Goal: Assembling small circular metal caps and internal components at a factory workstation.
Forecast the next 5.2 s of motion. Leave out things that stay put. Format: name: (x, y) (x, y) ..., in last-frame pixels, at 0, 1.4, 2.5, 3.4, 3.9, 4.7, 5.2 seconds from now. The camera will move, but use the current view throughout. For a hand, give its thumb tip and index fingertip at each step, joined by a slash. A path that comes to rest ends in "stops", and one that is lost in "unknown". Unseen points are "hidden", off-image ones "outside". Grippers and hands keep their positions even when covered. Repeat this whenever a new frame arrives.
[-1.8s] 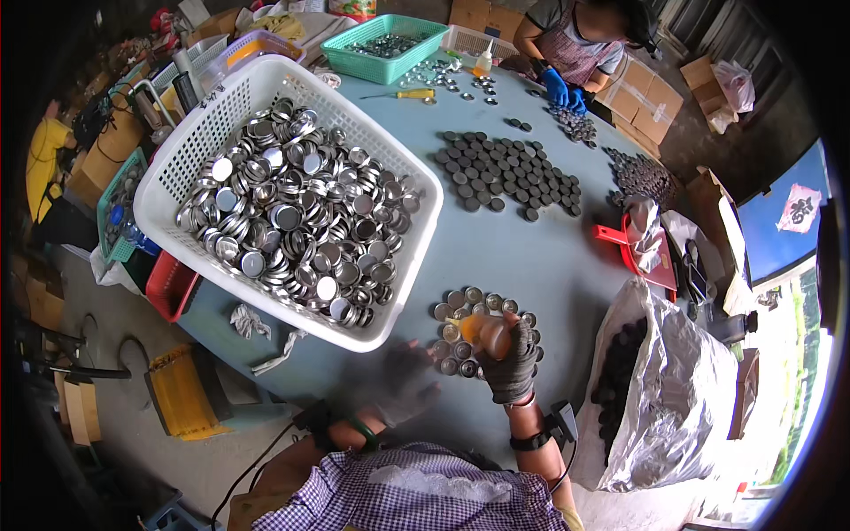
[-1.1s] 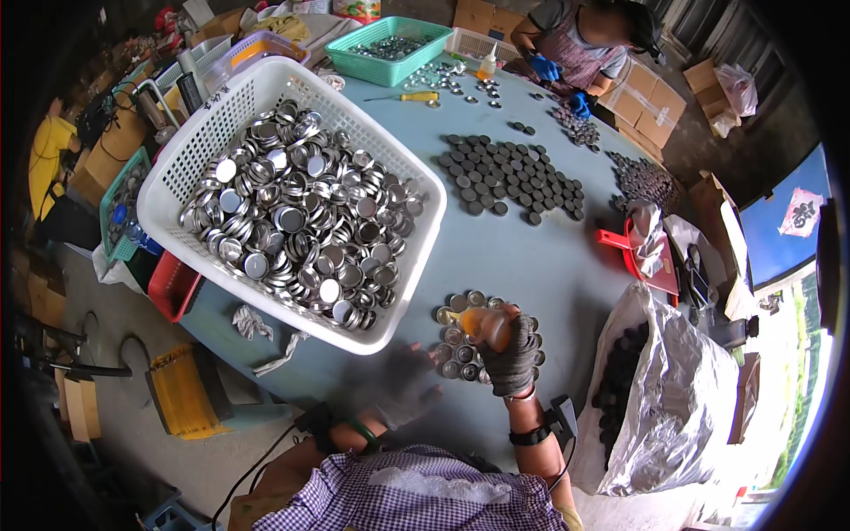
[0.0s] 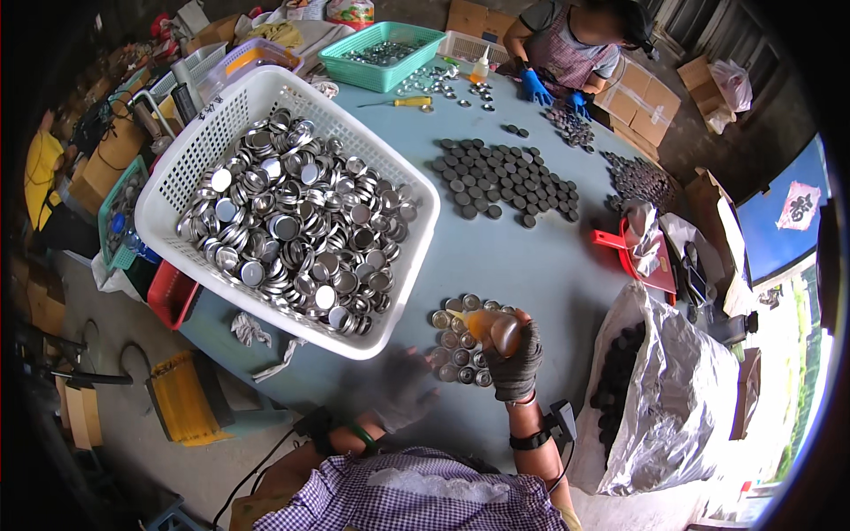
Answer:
amber glue squeeze bottle: (493, 328) (488, 319) (493, 315) (409, 412) (304, 367) (317, 378) (317, 378)
left hand: (434, 391)/(432, 364) (434, 391)/(431, 367) (434, 391)/(430, 367) (423, 411)/(400, 375) (316, 361)/(286, 339) (589, 363)/(596, 343) (614, 357)/(612, 343)
right hand: (481, 338)/(502, 309) (477, 329)/(504, 302) (486, 323)/(505, 298) (439, 391)/(397, 378) (564, 363)/(587, 354) (569, 382)/(592, 369) (577, 411)/(592, 406)

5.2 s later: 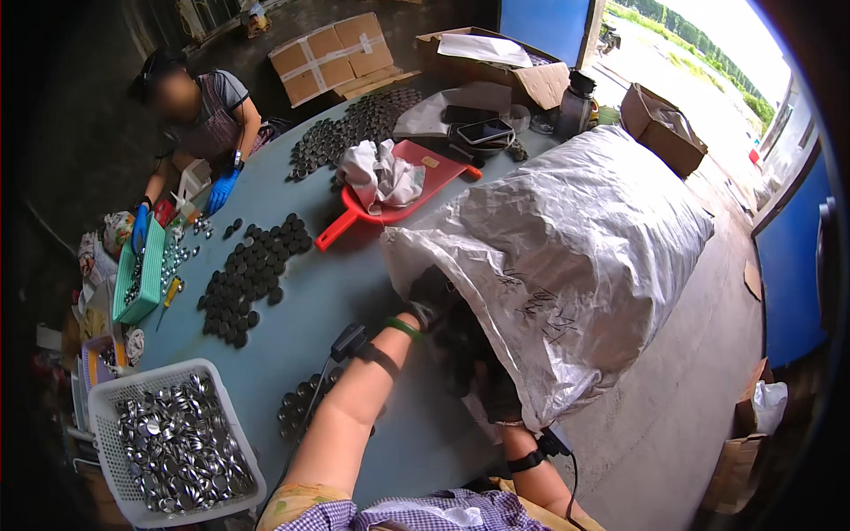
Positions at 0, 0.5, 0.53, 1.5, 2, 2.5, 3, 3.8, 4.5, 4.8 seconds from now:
handful of black discs: (461, 348) (462, 396) (462, 397) (340, 495) (304, 512) stops
black round disc: hidden hidden hidden hidden hidden (336, 476) (327, 477) (338, 471) (379, 398) (381, 366)
shallow silver metal cap: (374, 407) (374, 407) (374, 407) (374, 407) (374, 407) (374, 407) (374, 407) (374, 407) (395, 392) hidden
left hand: (461, 291)/(449, 280) (454, 370)/(451, 354) (453, 376)/(450, 359) (388, 475)/(379, 461) (369, 485)/(356, 472) (367, 487)/(343, 475) (360, 482)/(335, 468) (368, 480)/(346, 463) (357, 475)/(336, 459) (359, 477)/(338, 464)
right hand: (477, 369)/(488, 349) (467, 376)/(479, 357) (466, 379)/(477, 361) (395, 460)/(391, 441) (449, 391)/(443, 373) (365, 465)/(367, 451) (354, 475)/(351, 460) (363, 472)/(361, 456) (400, 395)/(393, 377) (415, 381)/(411, 356)

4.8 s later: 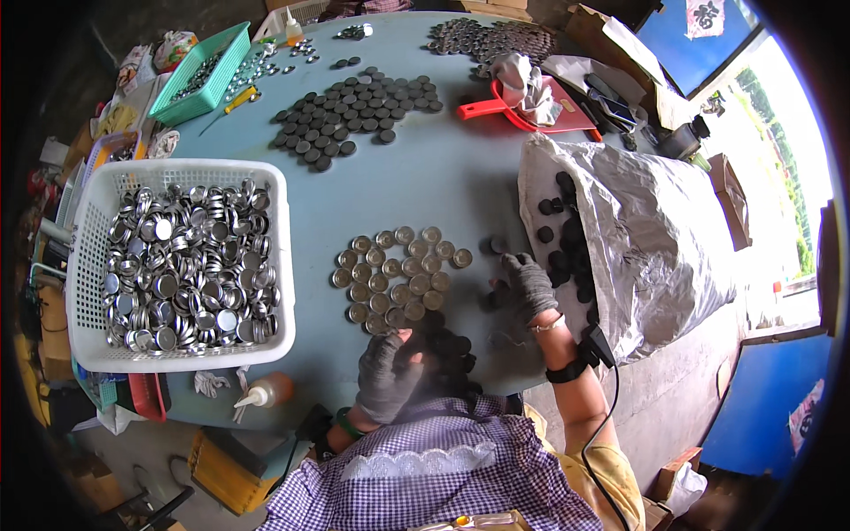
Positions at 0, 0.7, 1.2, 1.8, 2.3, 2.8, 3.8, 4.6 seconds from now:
black round disc: (493, 300) (431, 337) (433, 336) (459, 270) (481, 250) (488, 252) stops
black round disc: hidden hidden hidden hidden hidden hidden (434, 316) (417, 344)
left hand: (419, 355)/(409, 333) (432, 365)/(421, 345) (426, 362)/(415, 338) (423, 352)/(408, 326) (406, 346)/(398, 333) (407, 352)/(404, 339) (403, 350)/(396, 336) (417, 357)/(402, 329)
right hand: (498, 278)/(503, 253) (435, 352)/(436, 334) (449, 332)/(435, 319) (453, 295)/(455, 270) (481, 257)/(485, 245) (429, 323)/(440, 301) (431, 328)/(434, 302) (435, 327)/(424, 315)

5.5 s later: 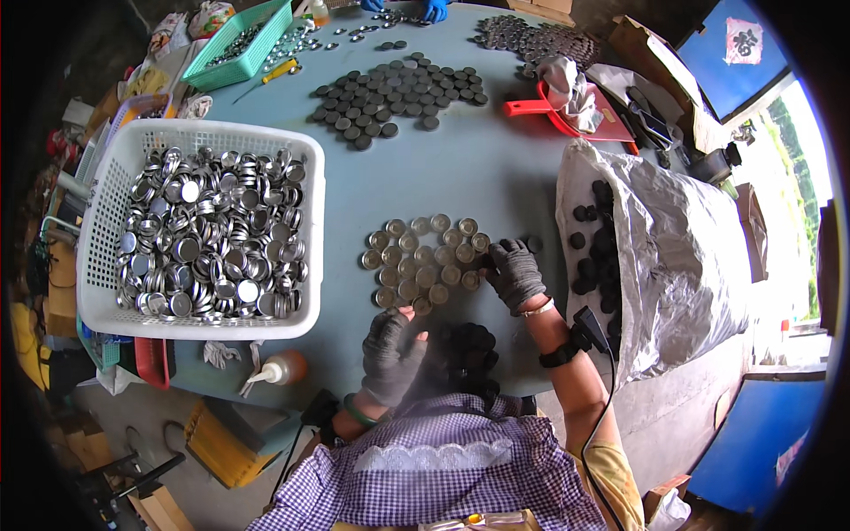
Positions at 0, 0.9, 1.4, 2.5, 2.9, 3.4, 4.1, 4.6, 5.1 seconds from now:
black round disc: (487, 263) (509, 257) stops
black round disc: hidden (441, 328) (447, 330) (476, 284) (497, 276) (506, 279) stops
left hand: (423, 334)/(412, 312) (432, 332)/(435, 312) (435, 349)/(439, 320) (416, 331)/(406, 308) (402, 347)/(401, 328) (415, 361)/(412, 330) (427, 358)/(418, 326) (431, 348)/(422, 317) (422, 346)/(408, 314)
right hand: (483, 271)/(489, 252) (468, 325)/(464, 317) (447, 338)/(451, 324) (468, 301)/(474, 281) (482, 289)/(488, 272) (485, 320)/(492, 298) (453, 343)/(447, 315) (438, 339)/(432, 321) (453, 321)/(442, 317)

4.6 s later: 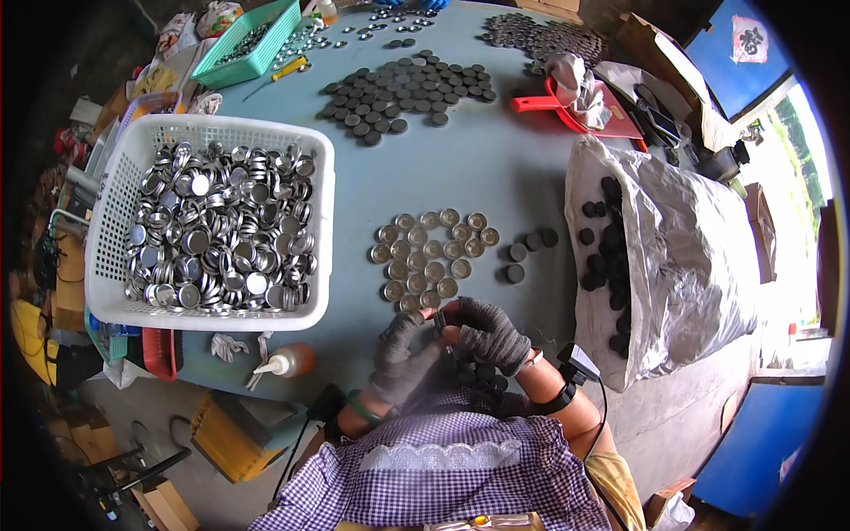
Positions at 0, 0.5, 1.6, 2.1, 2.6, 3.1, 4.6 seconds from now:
black round disc: (440, 321) (430, 322) (439, 338) (441, 339) (443, 337) (440, 326) (516, 224)
left hand: (439, 342)/(430, 311) (430, 340)/(416, 308) (433, 350)/(430, 333) (443, 353)/(439, 329) (438, 351)/(432, 320) (437, 344)/(434, 313) (447, 341)/(450, 310)
right hand: (446, 333)/(440, 316) (462, 315)/(450, 312) (451, 349)/(449, 330) (451, 342)/(447, 335) (461, 329)/(457, 298) (448, 337)/(442, 316) (464, 327)/(462, 312)

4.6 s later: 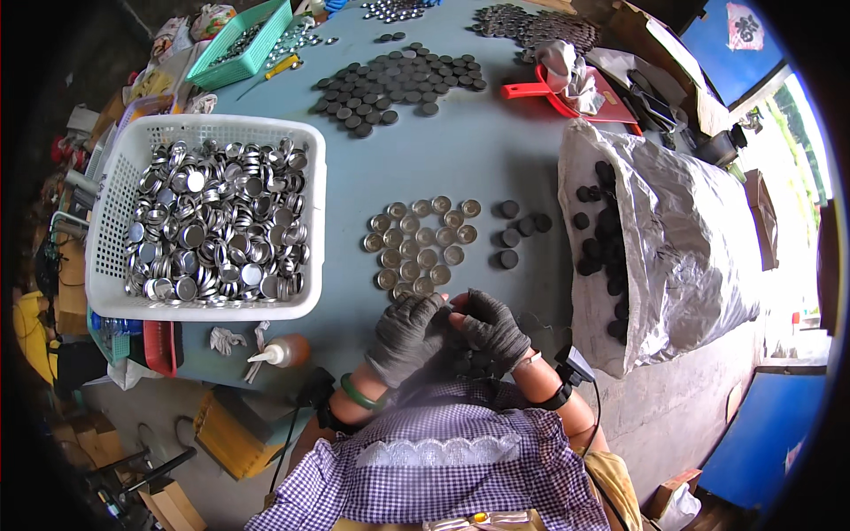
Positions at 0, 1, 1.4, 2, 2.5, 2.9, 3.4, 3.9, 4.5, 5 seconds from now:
black round disc: (446, 308) (441, 296) (470, 236) (497, 224) stops
black round disc: hidden hidden hidden hidden (427, 334) (428, 327) (443, 295) (464, 256) (486, 245) (486, 245)
left hand: (441, 328)/(442, 296) (435, 319)/(423, 280) (388, 316)/(375, 291) (397, 386)/(393, 359) (429, 353)/(416, 321) (430, 344)/(415, 310) (428, 331)/(415, 296) (393, 348)/(388, 321) (419, 354)/(409, 326) (415, 344)/(406, 317)
right hand: (457, 314)/(455, 298) (450, 302)/(449, 282) (470, 246)/(473, 228) (482, 272)/(483, 249) (439, 341)/(431, 334) (451, 323)/(443, 301) (449, 305)/(449, 284) (463, 265)/(466, 250) (446, 319)/(440, 288) (431, 325)/(427, 306)

